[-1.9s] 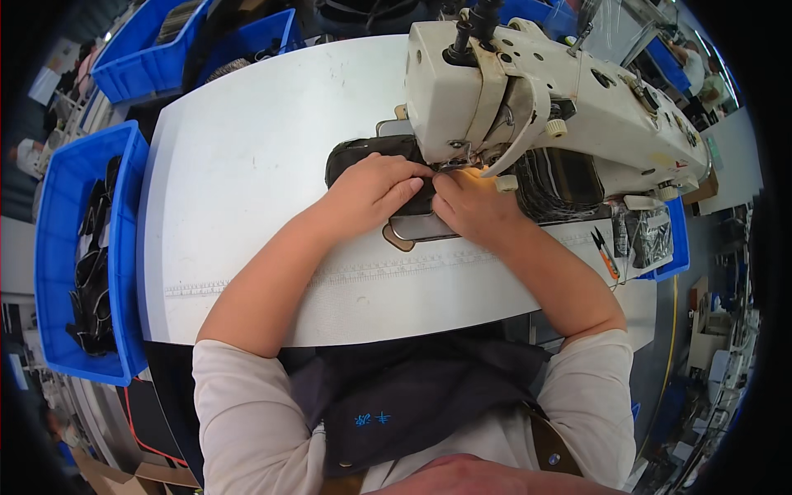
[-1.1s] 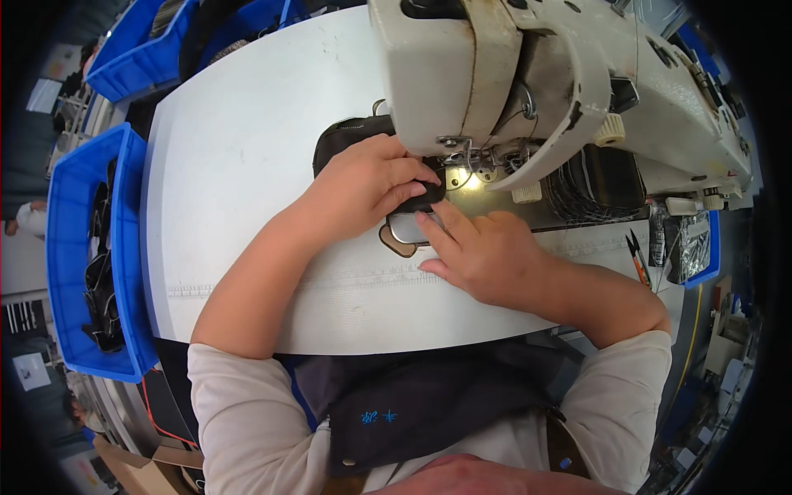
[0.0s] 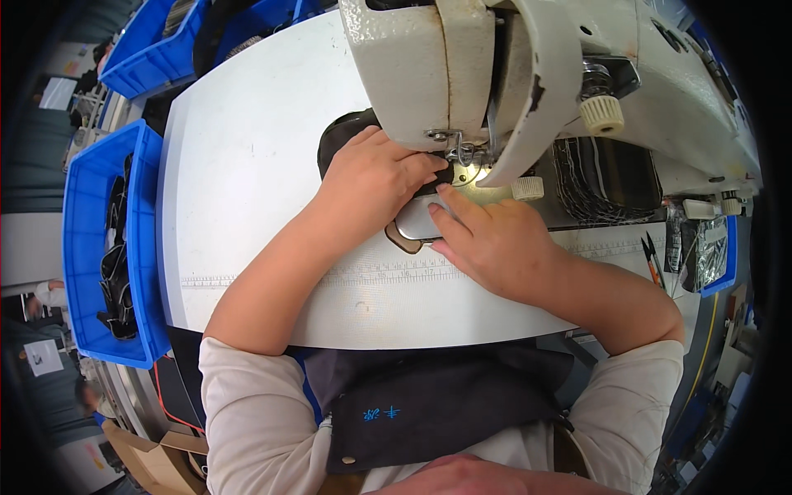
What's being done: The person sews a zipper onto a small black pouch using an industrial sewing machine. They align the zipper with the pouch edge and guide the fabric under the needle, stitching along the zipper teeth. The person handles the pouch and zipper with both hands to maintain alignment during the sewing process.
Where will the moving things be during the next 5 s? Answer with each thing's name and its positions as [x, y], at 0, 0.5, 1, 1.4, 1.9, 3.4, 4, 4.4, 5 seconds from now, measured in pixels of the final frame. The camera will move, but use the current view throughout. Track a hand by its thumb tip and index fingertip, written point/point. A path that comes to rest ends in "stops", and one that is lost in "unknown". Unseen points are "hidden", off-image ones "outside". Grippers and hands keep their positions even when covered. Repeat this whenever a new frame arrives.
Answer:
small black zippered pouch: [377, 151] [379, 148] [376, 146] [372, 144] [372, 141] [375, 186] [375, 188] [376, 187] [385, 190]
left hand: [421, 182]/[431, 167] [423, 179]/[434, 167] [427, 172]/[433, 164] [428, 168]/[427, 161] [424, 175]/[424, 156] [419, 190]/[433, 174] [419, 208]/[435, 182] [421, 218]/[436, 185] [418, 210]/[436, 190]
right hand: [441, 251]/[445, 210] [445, 249]/[444, 212] [441, 246]/[444, 209] [448, 242]/[440, 204] [447, 236]/[440, 200] [457, 242]/[441, 208] [459, 241]/[451, 227] [466, 232]/[447, 204] [468, 230]/[453, 206]

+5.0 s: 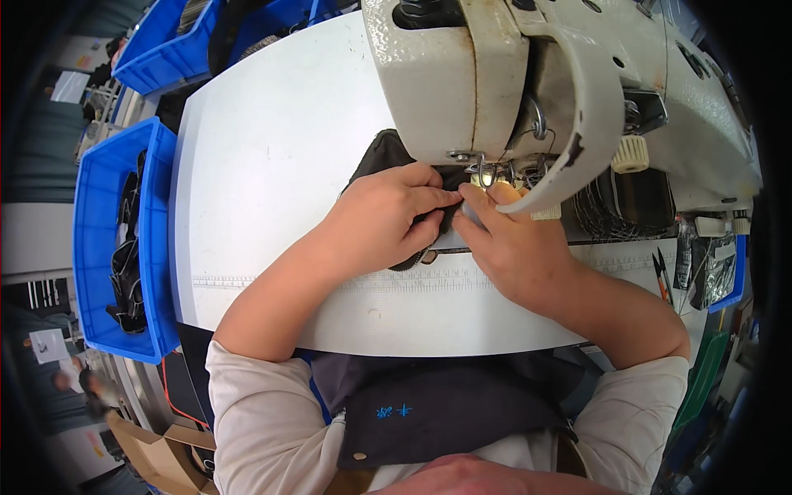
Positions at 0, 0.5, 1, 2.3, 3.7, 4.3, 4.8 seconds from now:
small black zippered pouch: [400, 198] [393, 199] [400, 203] [412, 200] [413, 191] [412, 177] [413, 180]
left hand: [432, 220]/[451, 200] [436, 205]/[451, 177] [440, 209]/[449, 178] [429, 245]/[454, 202] [442, 239]/[456, 197] [424, 188]/[432, 182] [427, 224]/[428, 210]
right hand: [481, 241]/[467, 216] [480, 241]/[463, 213] [484, 237]/[469, 215] [470, 272]/[459, 246] [487, 265]/[469, 233] [484, 242]/[471, 218] [481, 247]/[469, 224]

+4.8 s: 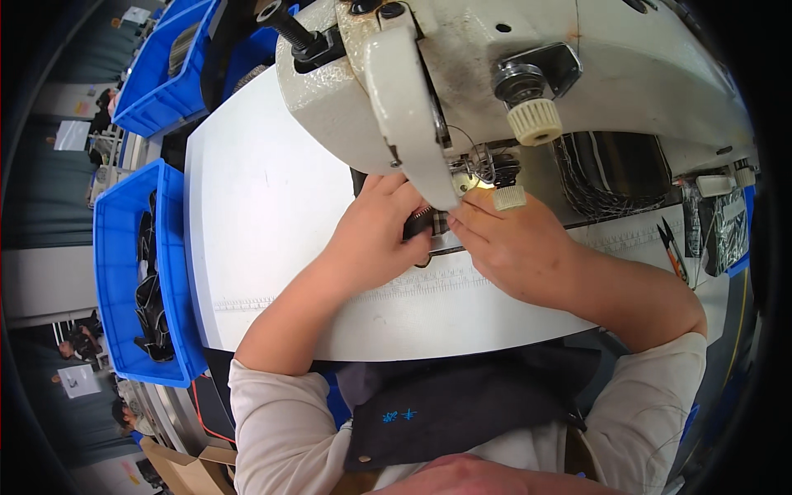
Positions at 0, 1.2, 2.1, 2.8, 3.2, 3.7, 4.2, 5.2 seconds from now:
small black zippered pouch: [401, 188] [397, 183] [396, 178] [395, 171] [394, 172] [390, 171] [389, 173] [388, 163]
left hand: [421, 229]/[420, 215] [436, 223]/[445, 194] [417, 197]/[424, 182] [414, 223]/[429, 201] [411, 222]/[408, 203] [424, 197]/[425, 186] [421, 215]/[434, 201] [428, 217]/[439, 200]
right hand: [477, 245]/[461, 223] [477, 249]/[462, 228] [474, 249]/[452, 224] [472, 252]/[452, 235] [466, 244]/[454, 219] [464, 242]/[448, 218] [464, 251]/[445, 230] [468, 247]/[456, 229]

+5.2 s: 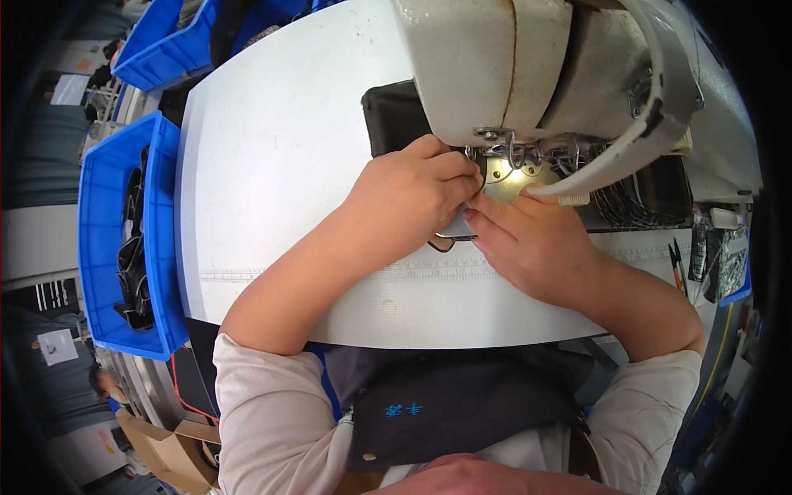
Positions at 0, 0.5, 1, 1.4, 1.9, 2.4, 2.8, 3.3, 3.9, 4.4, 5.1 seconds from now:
small black zippered pouch: [420, 136] [411, 145] [411, 141] [412, 141] [409, 157] [407, 153] [408, 167] [411, 171] [419, 181] [409, 180] [411, 180]
left hand: [454, 199]/[468, 183] [456, 193]/[469, 168] [453, 192]/[470, 174] [449, 193]/[468, 174] [460, 195]/[474, 169] [450, 192]/[464, 174] [458, 206]/[470, 177] [466, 195]/[467, 175] [437, 156]/[422, 158] [426, 188]/[431, 175] [464, 199]/[458, 191]
right hand: [492, 237]/[483, 217] [491, 232]/[478, 204] [483, 243]/[470, 208] [484, 239]/[472, 210] [491, 231]/[483, 213] [495, 235]/[483, 214] [500, 233]/[493, 217] [495, 239]/[485, 216] [489, 247]/[484, 226] [485, 237]/[464, 205] [483, 243]/[466, 219]

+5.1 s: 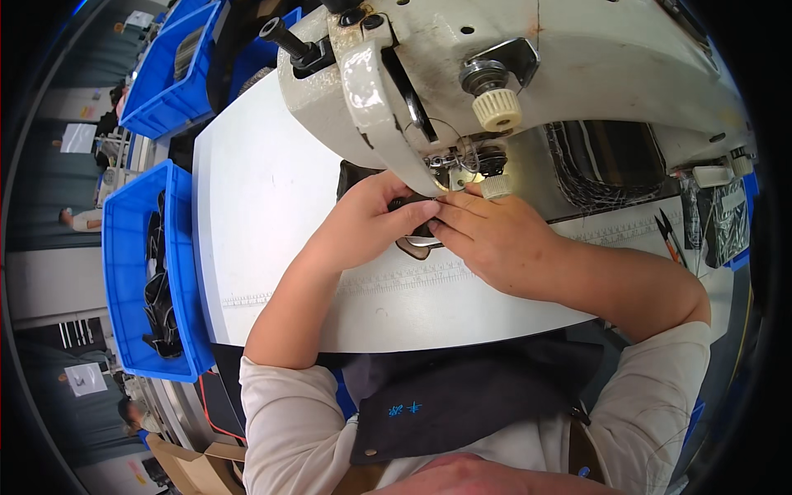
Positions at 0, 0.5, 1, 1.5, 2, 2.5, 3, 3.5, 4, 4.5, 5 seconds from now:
left hand: [433, 210]/[429, 204] [428, 210]/[438, 195] [437, 234]/[445, 217] [429, 216]/[438, 200] [432, 236]/[445, 215] [439, 237]/[451, 214] [440, 232]/[450, 205] [442, 222]/[445, 196] stops
right hand: [461, 248]/[441, 228] [465, 250]/[449, 228] [468, 275]/[454, 252] [467, 275]/[460, 254] [469, 276]/[460, 253] [475, 275]/[461, 252] [475, 267]/[458, 242] [479, 259]/[459, 233] [480, 254]/[461, 229] [482, 251]/[461, 222] [480, 257]/[458, 231]

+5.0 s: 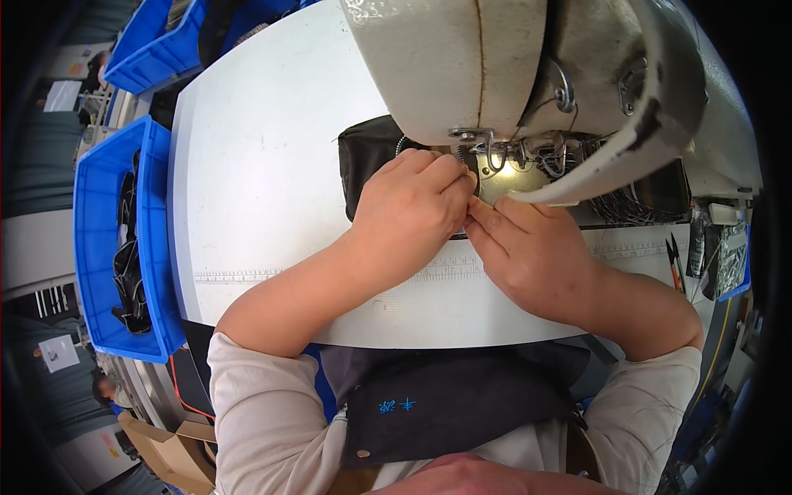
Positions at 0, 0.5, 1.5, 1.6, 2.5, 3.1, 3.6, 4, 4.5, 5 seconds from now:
small black zippered pouch: [406, 168] [404, 161] [401, 150] [401, 151] [399, 161] [401, 155] [399, 156] [398, 157] [400, 155] [396, 160]
left hand: [458, 205]/[464, 187] [456, 197]/[465, 175] [437, 174]/[452, 152] [420, 166]/[439, 148] [441, 186]/[436, 163] [440, 175]/[453, 153] [444, 183]/[452, 164] [439, 190]/[455, 172] [448, 192]/[460, 174] [446, 188]/[461, 167]
right hand: [494, 254]/[475, 222] [495, 248]/[476, 214] [493, 233]/[475, 201] [493, 234]/[475, 202] [479, 220]/[467, 197] [479, 230]/[478, 218] [479, 238]/[471, 225] [478, 241]/[469, 221] [481, 241]/[470, 218] [485, 234]/[477, 210]

